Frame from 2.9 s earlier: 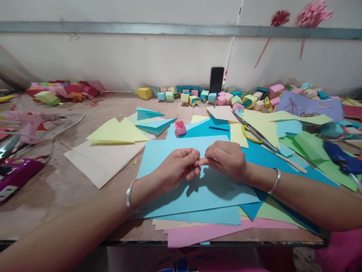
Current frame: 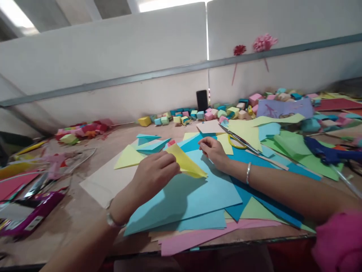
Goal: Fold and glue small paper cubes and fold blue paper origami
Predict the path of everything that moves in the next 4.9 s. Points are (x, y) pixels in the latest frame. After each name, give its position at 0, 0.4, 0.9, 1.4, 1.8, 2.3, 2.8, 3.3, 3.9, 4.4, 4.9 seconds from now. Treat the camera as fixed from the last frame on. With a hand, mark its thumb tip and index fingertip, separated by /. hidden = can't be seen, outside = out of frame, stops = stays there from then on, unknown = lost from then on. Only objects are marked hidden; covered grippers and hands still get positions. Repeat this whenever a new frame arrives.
folded yellow paper square: (186, 162) (176, 162) (175, 174) (170, 160) (185, 156) (178, 167) (185, 165) (187, 166) (187, 161) stops
left hand: (179, 168)/(174, 173) (184, 186)/(180, 188) (173, 160)/(172, 154) (162, 150)/(157, 141) (174, 160)/(172, 160) (182, 183)/(184, 181) (180, 191)/(186, 178) (190, 185)/(191, 172) (187, 177)/(184, 179) (185, 171)/(188, 172) (187, 174)/(194, 164)
right hand: (200, 143)/(199, 146) (186, 164)/(187, 155) (190, 166)/(189, 168) (187, 169)/(182, 164) (188, 173)/(188, 173) (195, 172)/(191, 169) (207, 178)/(206, 175) (205, 178)/(202, 169) (210, 177)/(210, 182) (190, 171)/(193, 174) (190, 165)/(192, 167)

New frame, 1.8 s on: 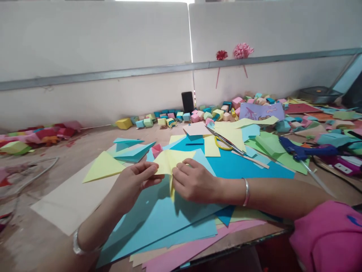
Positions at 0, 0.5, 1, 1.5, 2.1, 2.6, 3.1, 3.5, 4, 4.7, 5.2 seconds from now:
folded yellow paper square: (173, 162) (164, 175) (173, 172) (175, 172) (174, 168) (174, 168) (174, 168) (174, 168) (174, 168) (174, 170) (173, 154)
left hand: (160, 168)/(157, 168) (169, 193)/(172, 189) (168, 202)/(174, 186) (178, 193)/(179, 179) (175, 185)/(172, 187) (173, 179)/(176, 180) (175, 182)/(182, 170) (172, 185)/(183, 170) (168, 181)/(178, 173) (133, 159)/(136, 158) (119, 154)/(121, 152)
right hand: (176, 180)/(176, 180) (183, 179)/(179, 176) (196, 184)/(195, 180) (194, 183)/(191, 174) (199, 182)/(199, 188) (178, 179)/(181, 182) (178, 172)/(180, 174) (179, 172)/(183, 174) (180, 175)/(183, 175) (183, 200)/(184, 208) (183, 167)/(176, 161)

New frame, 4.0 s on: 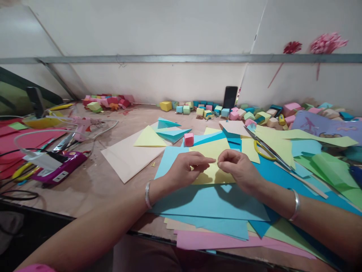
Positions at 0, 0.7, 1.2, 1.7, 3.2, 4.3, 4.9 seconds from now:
folded yellow paper square: (212, 157) (212, 158) (216, 142) (224, 140) stops
folded light blue paper square: (173, 134) (177, 134) (172, 127) (179, 127) (204, 159) (201, 182) (193, 178)
left hand: (206, 166)/(216, 162) (173, 137)/(176, 137) (165, 129)/(166, 127) (174, 130)/(172, 133) (197, 147)/(190, 152) (202, 164)/(191, 167) (196, 161)/(188, 163)
right hand: (218, 165)/(221, 166) (216, 189)/(215, 196) (223, 158)/(216, 150) (223, 155)/(217, 156) (218, 154)/(219, 149) (278, 154)/(279, 157) (244, 154)/(238, 150)

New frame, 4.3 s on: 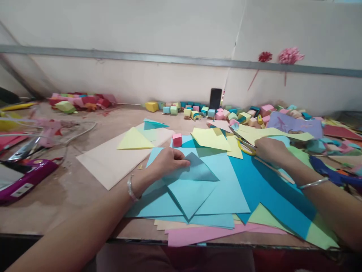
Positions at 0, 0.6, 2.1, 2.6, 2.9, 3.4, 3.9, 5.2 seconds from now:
folded light blue paper square: (191, 181) (183, 178) (187, 183) (187, 183) (187, 183) (187, 183) (187, 183) (182, 174)
slim metal craft knife: hidden (217, 145) (219, 171) (217, 175) (215, 178) (205, 188) (201, 194) (214, 164)
left hand: (191, 163)/(181, 167) (186, 161)/(177, 164) (197, 193)/(206, 169) unknown
right hand: (258, 150)/(259, 152) (229, 152)/(224, 148) (222, 169)/(214, 171) (226, 174)/(218, 178) (224, 178)/(215, 182) (214, 191)/(204, 194) (214, 194)/(204, 197) (228, 166)/(218, 167)

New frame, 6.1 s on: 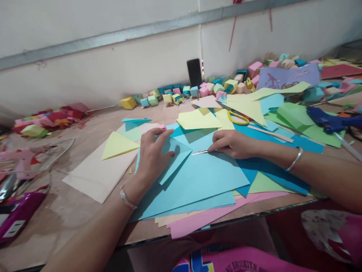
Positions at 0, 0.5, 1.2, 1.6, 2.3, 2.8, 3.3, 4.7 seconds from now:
folded light blue paper square: (174, 157) (179, 156) (180, 156) (179, 153) (180, 156) (180, 155) (181, 155) (182, 165)
slim metal craft knife: (204, 152) (206, 145) (206, 140) (203, 146) (202, 156) (203, 156) (202, 141) (197, 174)
left hand: (172, 149)/(173, 132) (172, 146)/(166, 144) (173, 147)/(176, 137) (172, 149)/(168, 130) (168, 144)/(160, 140) (171, 144)/(170, 144) (162, 146)/(164, 142) (194, 166)/(193, 147)
right hand: (215, 148)/(208, 153) (218, 144)/(209, 147) (217, 140)/(208, 142) (215, 144)/(208, 148) (215, 151)/(208, 157) (215, 151)/(208, 157) (217, 141)/(207, 144) (207, 175)/(201, 178)

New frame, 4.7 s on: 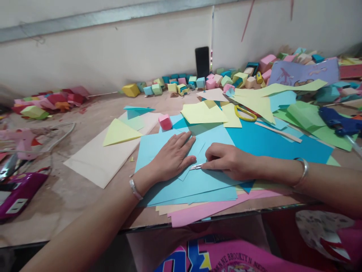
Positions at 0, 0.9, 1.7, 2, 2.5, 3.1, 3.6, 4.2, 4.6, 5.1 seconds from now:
slim metal craft knife: (200, 167) (200, 170) (219, 181) (240, 122) (215, 141) (221, 134) (222, 131) (220, 132) (215, 137) (219, 130)
left hand: (196, 159)/(196, 140) (198, 160)/(197, 140) (198, 160)/(196, 139) (198, 160)/(196, 140) (198, 158)/(197, 137) (191, 150)/(196, 144) stops
right hand: (210, 169)/(203, 171) (217, 167)/(207, 168) (239, 163)/(239, 170) (254, 114)/(249, 118) (229, 130)/(227, 135) (236, 125)/(233, 129) (237, 122)/(233, 126) (237, 123)/(232, 127) (233, 129)/(228, 133) (235, 124)/(230, 128)

